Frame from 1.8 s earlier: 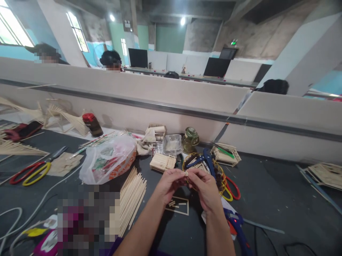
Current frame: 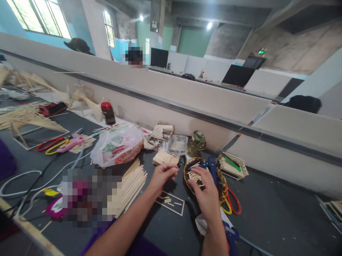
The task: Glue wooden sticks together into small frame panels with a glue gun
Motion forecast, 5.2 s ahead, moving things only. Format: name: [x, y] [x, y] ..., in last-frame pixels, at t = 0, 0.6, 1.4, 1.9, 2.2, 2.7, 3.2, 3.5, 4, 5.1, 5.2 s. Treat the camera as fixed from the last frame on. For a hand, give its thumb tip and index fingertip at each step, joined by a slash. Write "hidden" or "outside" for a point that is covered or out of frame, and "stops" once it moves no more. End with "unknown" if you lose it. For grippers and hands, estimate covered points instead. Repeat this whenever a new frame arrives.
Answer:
left hand: [177, 169]/[177, 167] [164, 159]/[164, 157] [160, 173]/[158, 164] [156, 180]/[152, 169] [152, 163]/[154, 157] [158, 160]/[160, 158] [158, 165]/[154, 167] [158, 165]/[156, 165] [154, 165]/[155, 169] [158, 165]/[157, 165] [158, 164]/[157, 165]
right hand: [192, 179]/[191, 171] [228, 187]/[226, 181] [267, 202]/[258, 193] [176, 185]/[174, 176] [154, 174]/[153, 168] [163, 180]/[163, 174] [185, 183]/[182, 179] [172, 169]/[168, 163] [166, 166]/[161, 161] stops

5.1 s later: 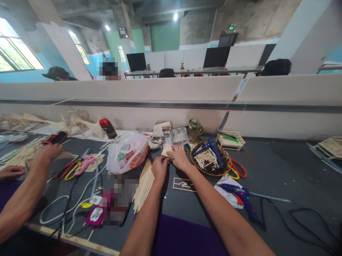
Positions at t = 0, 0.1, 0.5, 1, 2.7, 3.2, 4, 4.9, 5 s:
left hand: [167, 159]/[166, 160] [167, 158]/[166, 159] [166, 157]/[167, 158] [163, 168]/[164, 170] [219, 188]/[240, 202] [185, 163]/[183, 158] [170, 159]/[167, 154] [179, 164]/[179, 158] [179, 164]/[179, 158]
right hand: [172, 158]/[166, 153] [172, 157]/[166, 154] [172, 156]/[167, 153] [172, 156]/[167, 154] [216, 211]/[211, 189] [263, 187]/[265, 177] [224, 159]/[223, 160] [218, 165]/[219, 168] [218, 162]/[219, 165]

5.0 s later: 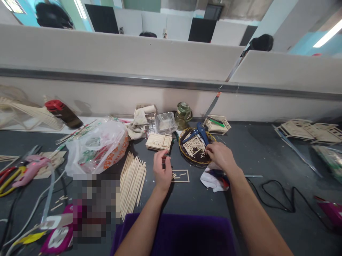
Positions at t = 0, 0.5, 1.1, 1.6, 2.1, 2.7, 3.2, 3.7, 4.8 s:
short wooden stick: hidden hidden hidden hidden hidden [194, 153] [190, 170] stops
left hand: [168, 158]/[168, 151] [169, 159]/[170, 152] [168, 158]/[169, 152] [168, 158]/[169, 152] [168, 159]/[169, 153] [175, 160]/[177, 156] [190, 172]/[191, 176] stops
right hand: [208, 150]/[208, 152] [202, 146]/[202, 149] [203, 148]/[200, 149] [204, 148]/[201, 150] [204, 147]/[201, 149] [197, 150]/[197, 153] [193, 172]/[190, 171] [195, 173]/[193, 172] [212, 174]/[212, 180]

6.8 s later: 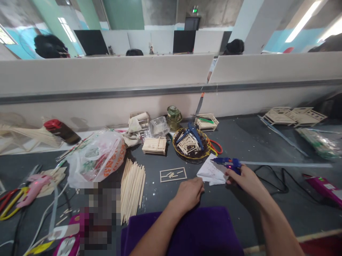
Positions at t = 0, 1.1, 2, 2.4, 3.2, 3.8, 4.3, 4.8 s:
blue hot glue gun: [230, 164] [204, 166] stops
left hand: [203, 190]/[204, 190] [179, 164]/[178, 162] [178, 164]/[177, 160] [178, 164]/[176, 162] stops
right hand: [226, 170]/[228, 172] [203, 171]/[201, 176] [200, 173]/[199, 176] [201, 173]/[199, 176] [200, 173]/[200, 174] [201, 173]/[201, 177] [201, 174]/[200, 170] [200, 174]/[200, 172]

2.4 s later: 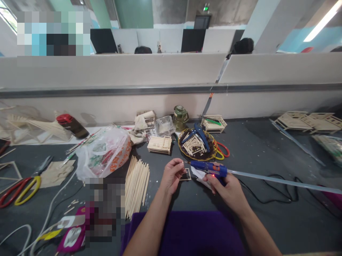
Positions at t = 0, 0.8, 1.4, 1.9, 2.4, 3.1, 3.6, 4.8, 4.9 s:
blue hot glue gun: [214, 169] [213, 169] [213, 169] [213, 170] [212, 169] [213, 170] [226, 171] [227, 178] [227, 178]
left hand: [184, 165]/[182, 162] [184, 165]/[182, 163] [185, 166]/[182, 164] [185, 166]/[182, 163] [185, 166]/[182, 163] [184, 166]/[181, 163] [188, 166]/[186, 165] stops
right hand: [208, 175]/[206, 178] [207, 176]/[206, 176] [208, 175]/[207, 179] [207, 176]/[206, 172] [207, 176]/[207, 174] [208, 176]/[207, 170] [223, 174]/[222, 182] [199, 147]/[200, 149] [199, 147]/[200, 149]

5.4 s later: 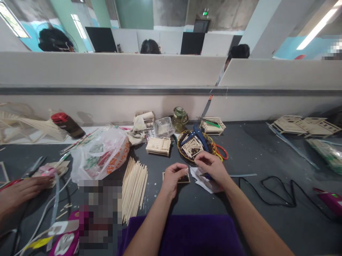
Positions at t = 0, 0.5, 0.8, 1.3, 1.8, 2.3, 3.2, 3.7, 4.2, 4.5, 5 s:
short wooden stick: [194, 161] [190, 169] [190, 169] [190, 169] [190, 169] [190, 169] [190, 168] [191, 169] [187, 166] stops
left hand: [188, 170]/[187, 169] [190, 171]/[189, 170] [190, 171]/[189, 170] [190, 172]/[189, 171] [191, 172]/[189, 170] [190, 171]/[190, 171] [190, 171]/[192, 171] [191, 171]/[194, 172] [186, 167]/[186, 167] stops
right hand: [196, 160]/[195, 161] [192, 170]/[192, 171] [192, 170]/[192, 172] [192, 170]/[192, 172] [192, 170]/[192, 172] [193, 170]/[192, 171] [195, 169]/[193, 172] [196, 169]/[195, 173] [210, 166]/[210, 170] [228, 165]/[229, 171] [251, 171]/[249, 163]

